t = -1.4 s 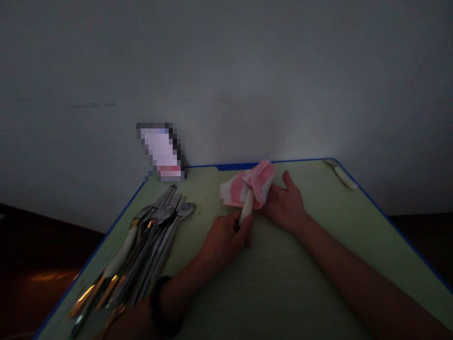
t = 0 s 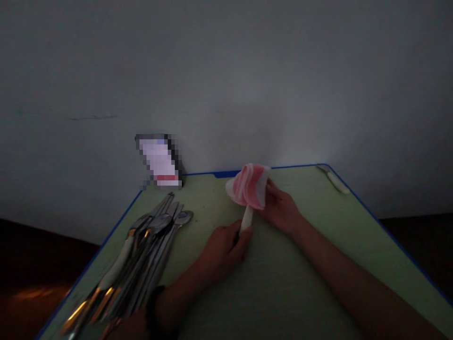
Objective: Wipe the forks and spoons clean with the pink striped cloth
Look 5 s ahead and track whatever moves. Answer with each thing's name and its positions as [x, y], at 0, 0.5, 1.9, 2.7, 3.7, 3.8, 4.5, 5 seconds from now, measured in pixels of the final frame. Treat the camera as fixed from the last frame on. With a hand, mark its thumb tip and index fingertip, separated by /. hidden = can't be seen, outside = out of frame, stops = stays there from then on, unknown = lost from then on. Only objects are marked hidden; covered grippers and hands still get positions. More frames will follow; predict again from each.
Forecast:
pink and white striped cloth: [249, 186] [249, 194] [245, 196] [247, 193] stops
fork with white handle: [248, 211] [253, 219] [249, 217] [252, 216] [248, 214] [248, 215] [250, 219] [250, 220]
left hand: [252, 230]/[246, 248] [256, 238]/[250, 250] [251, 229]/[250, 237] [255, 232]/[253, 238] [247, 227]/[244, 201] [249, 228]/[248, 202] [250, 231]/[247, 206] [251, 233]/[249, 208]
right hand: [265, 186]/[262, 177] [256, 189]/[252, 189] [252, 194]/[246, 200] [251, 194]/[249, 202] [254, 192]/[247, 197] [251, 194]/[247, 197] [252, 199]/[248, 200] [251, 200]/[248, 201]

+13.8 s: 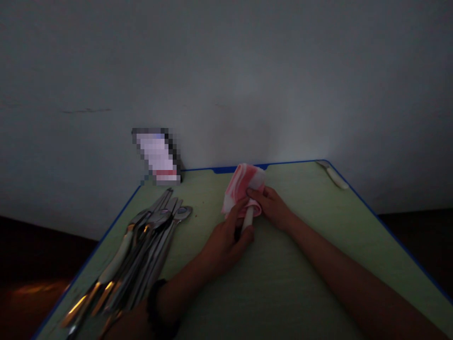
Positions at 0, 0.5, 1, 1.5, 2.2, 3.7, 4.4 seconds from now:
pink and white striped cloth: [244, 187] [244, 188] [244, 188] [244, 189] [252, 187] [247, 192] [253, 190]
fork with white handle: [249, 212] [249, 213] [249, 213] [250, 214] [252, 209] [247, 209] [257, 204]
left hand: [251, 228]/[249, 200] [251, 228]/[243, 195] [251, 228]/[245, 197] [251, 228]/[245, 199] [252, 227]/[251, 201] [250, 220]/[254, 217] [257, 231]/[250, 243]
right hand: [249, 192]/[245, 197] [249, 193]/[246, 199] [249, 193]/[247, 198] [249, 193]/[246, 198] [266, 176]/[248, 188] [258, 186]/[251, 190] [267, 174]/[256, 186]

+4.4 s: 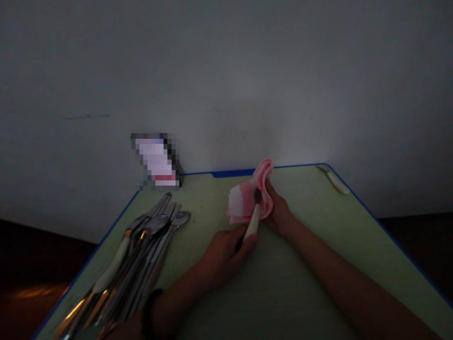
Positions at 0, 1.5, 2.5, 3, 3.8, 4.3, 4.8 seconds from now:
left hand: [256, 238]/[249, 251] [258, 249]/[259, 251] [259, 250]/[258, 253] stops
right hand: [266, 179]/[255, 191] [257, 184]/[252, 191] stops

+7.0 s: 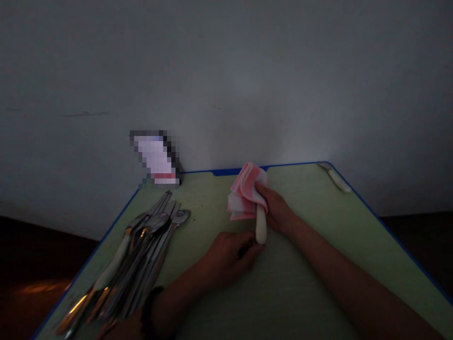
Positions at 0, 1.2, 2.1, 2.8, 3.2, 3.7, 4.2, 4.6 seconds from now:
pink and white striped cloth: [248, 191] [247, 187] [250, 181] [258, 182] [253, 192] [245, 195] [257, 191] [250, 192]
fork with white handle: [260, 212] [248, 213] [248, 205] [250, 206] [250, 205] [248, 217] [253, 208] [248, 204]
left hand: [260, 248]/[255, 260] [250, 229]/[253, 227] [246, 223]/[251, 227] [246, 224]/[252, 229] [247, 223]/[252, 229] [252, 231]/[254, 233] [251, 229]/[254, 231] [247, 224]/[250, 230]
right hand: [256, 183]/[248, 189] [254, 188]/[250, 190] [267, 178]/[263, 175] [268, 178]/[263, 179] [265, 180]/[255, 188] [254, 188]/[249, 190] [270, 176]/[255, 182] [267, 181]/[256, 184]

